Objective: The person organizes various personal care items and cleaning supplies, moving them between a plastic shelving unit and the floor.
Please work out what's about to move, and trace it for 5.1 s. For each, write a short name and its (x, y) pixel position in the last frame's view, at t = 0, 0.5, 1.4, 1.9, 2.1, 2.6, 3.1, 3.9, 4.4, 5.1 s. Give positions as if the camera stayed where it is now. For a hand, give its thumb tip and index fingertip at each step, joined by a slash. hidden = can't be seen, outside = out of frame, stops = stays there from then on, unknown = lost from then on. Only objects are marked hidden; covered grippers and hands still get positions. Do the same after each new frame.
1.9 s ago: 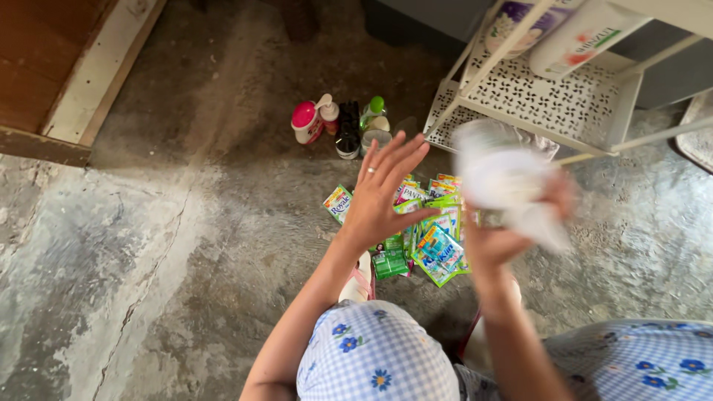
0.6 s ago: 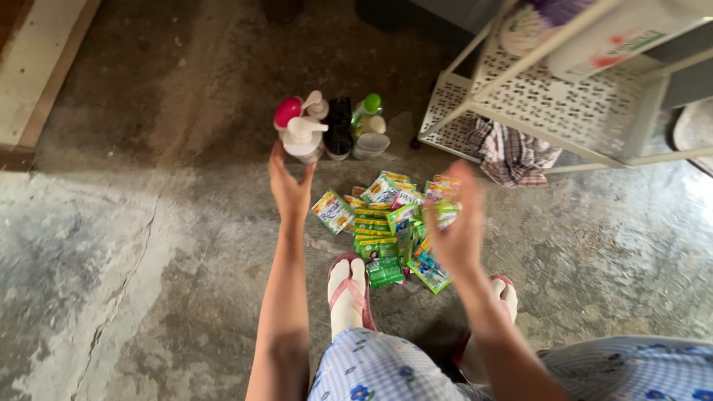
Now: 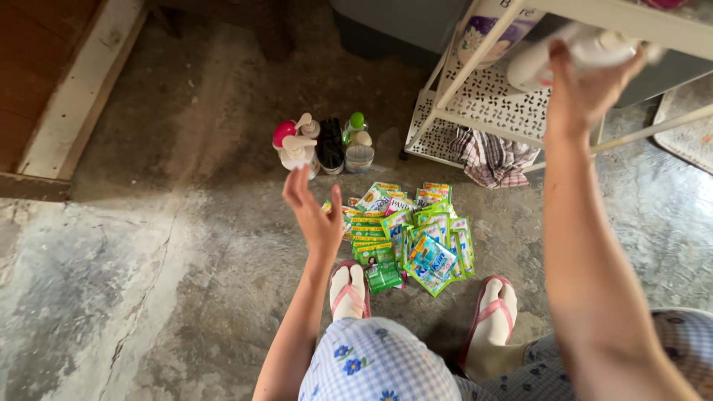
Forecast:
white Vitalis pump bottle: (563, 56) (387, 203) (325, 175) (332, 177) stops
small clear bottle with pink cap: hidden hidden hidden outside outside outside (217, 241) (246, 216) stops
left hand: (337, 185)/(306, 165) (379, 221)/(354, 177) (338, 190)/(310, 175) (396, 195)/(375, 177) (455, 186)/(433, 156) (668, 271)/(699, 88) (234, 249)/(206, 231) (257, 216)/(209, 198) (525, 148)/(539, 80) outside
right hand: (551, 56)/(643, 36) (360, 225)/(383, 192) (375, 222)/(393, 183) outside outside unknown

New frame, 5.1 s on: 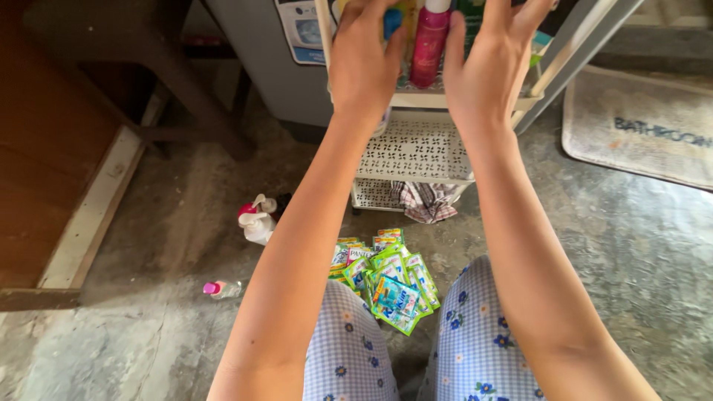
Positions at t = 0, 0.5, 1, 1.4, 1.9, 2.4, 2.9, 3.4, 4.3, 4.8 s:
small clear bottle with blue cap: (393, 31) (257, 183) (161, 291) (211, 311) (218, 308) (216, 308) (214, 299) stops
dark green tube: (471, 17) (342, 133) (260, 207) (212, 250) (230, 286) (231, 295) (231, 284) stops
magenta bottle with white cap: (430, 42) (430, 42) (430, 42) (430, 42) (430, 42) (430, 42) (430, 42) (430, 42) (227, 203) (221, 302)
left hand: (399, 29)/outside (389, 27)/(372, 17) (153, 286)/(136, 279) (203, 309)/(193, 304) (207, 303)/(197, 300) (206, 300)/(190, 296) (227, 235)/(210, 228) (387, 35)/(379, 4) (228, 218)/(198, 196) (219, 303)/(199, 301)
right hand: (464, 24)/outside (499, 16)/(502, 19) unknown

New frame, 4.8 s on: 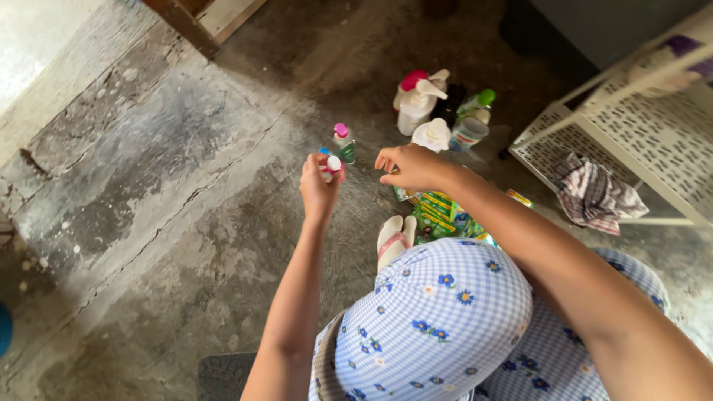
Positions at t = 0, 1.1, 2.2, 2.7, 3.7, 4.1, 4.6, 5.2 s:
yellow bottle with green cap: outside outside outside (651, 83) (351, 173) (355, 172) (360, 179) (366, 188)
left hand: (339, 171)/(325, 158) (453, 127)/(435, 87) outside (676, 105)/outside (354, 175)/(347, 168) (356, 176)/(352, 170) (403, 142)/(389, 128) outside
right hand: (383, 182)/(382, 167) (476, 130)/(480, 113) outside (690, 82)/outside (388, 178)/(389, 170) (387, 179)/(389, 171) (445, 145)/(445, 133) outside

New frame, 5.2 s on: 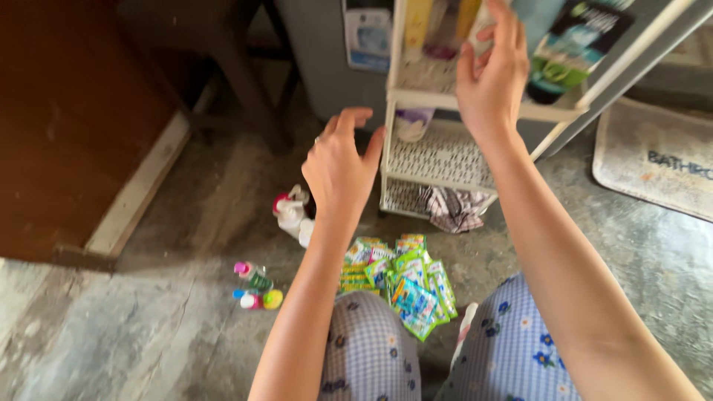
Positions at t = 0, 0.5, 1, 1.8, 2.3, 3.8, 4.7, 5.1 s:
slim white bottle: (480, 30) (493, 25) (345, 134) (250, 316) (256, 317) (260, 308) stops
black and green Garnier Men tube: (574, 50) (574, 50) hidden hidden hidden (574, 41) (342, 192) (265, 263)
left hand: (380, 130)/(363, 118) (442, 115)/(424, 101) (361, 156)/(329, 119) (256, 315)/(240, 306) (262, 316)/(247, 309) (506, 115)/(504, 86) (337, 192)/(328, 181) (260, 261)/(250, 257)
right hand: (469, 49)/(482, 6) (494, 13)/outside (336, 128)/(352, 117) (252, 316)/(235, 312) (255, 318)/(239, 314) (558, 54)/(628, 3) (347, 192)/(343, 169) (288, 257)/(275, 237)

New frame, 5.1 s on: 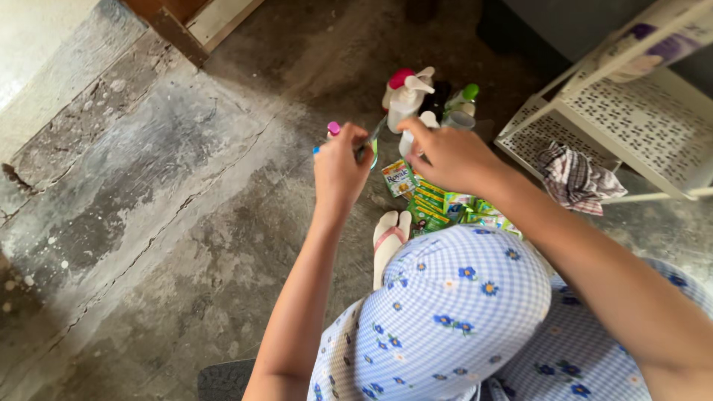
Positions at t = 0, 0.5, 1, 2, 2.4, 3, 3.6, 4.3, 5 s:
black and green Garnier Men tube: (369, 148) (370, 162) (369, 162) (372, 172) stops
light blue tube: hidden hidden hidden outside outside (465, 112) (367, 141) (372, 152) (362, 153)
left hand: (371, 146)/(364, 137) (364, 157)/(361, 157) (373, 160)/(370, 154) outside outside (473, 88)/(478, 79) (357, 133)/(361, 129) (361, 147)/(362, 150) outside
right hand: (409, 159)/(404, 127) (399, 166)/(393, 145) (410, 163)/(406, 145) outside outside (485, 94)/(497, 72) (371, 128)/(371, 126) (380, 144)/(375, 137) outside

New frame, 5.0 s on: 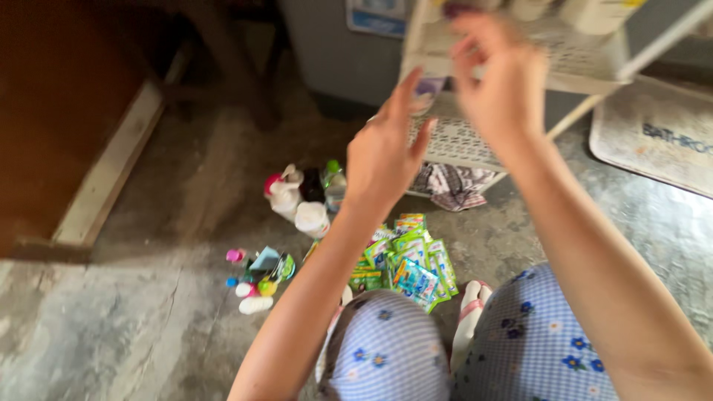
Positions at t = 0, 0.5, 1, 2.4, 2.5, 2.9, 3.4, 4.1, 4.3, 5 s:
white Bright Now tube: (602, 13) (501, 65) (372, 133) (262, 269) (265, 273) (287, 300) stops
yellow tube with white cap: outside outside outside outside outside outside outside outside outside (447, 84)
clear bottle with purple cap: (459, 9) (459, 9) (459, 9) (459, 9) (459, 9) (459, 9) (459, 9) outside outside (492, 23)
left hand: (431, 123)/(416, 72) (583, 70)/(591, 0) (389, 131)/(371, 97) (279, 262)/(274, 252) (285, 243)/(278, 232) (411, 128)/(407, 111) (460, 94)/(461, 57) (491, 40)/outside (493, 2)/outside (403, 52)/(410, 25)

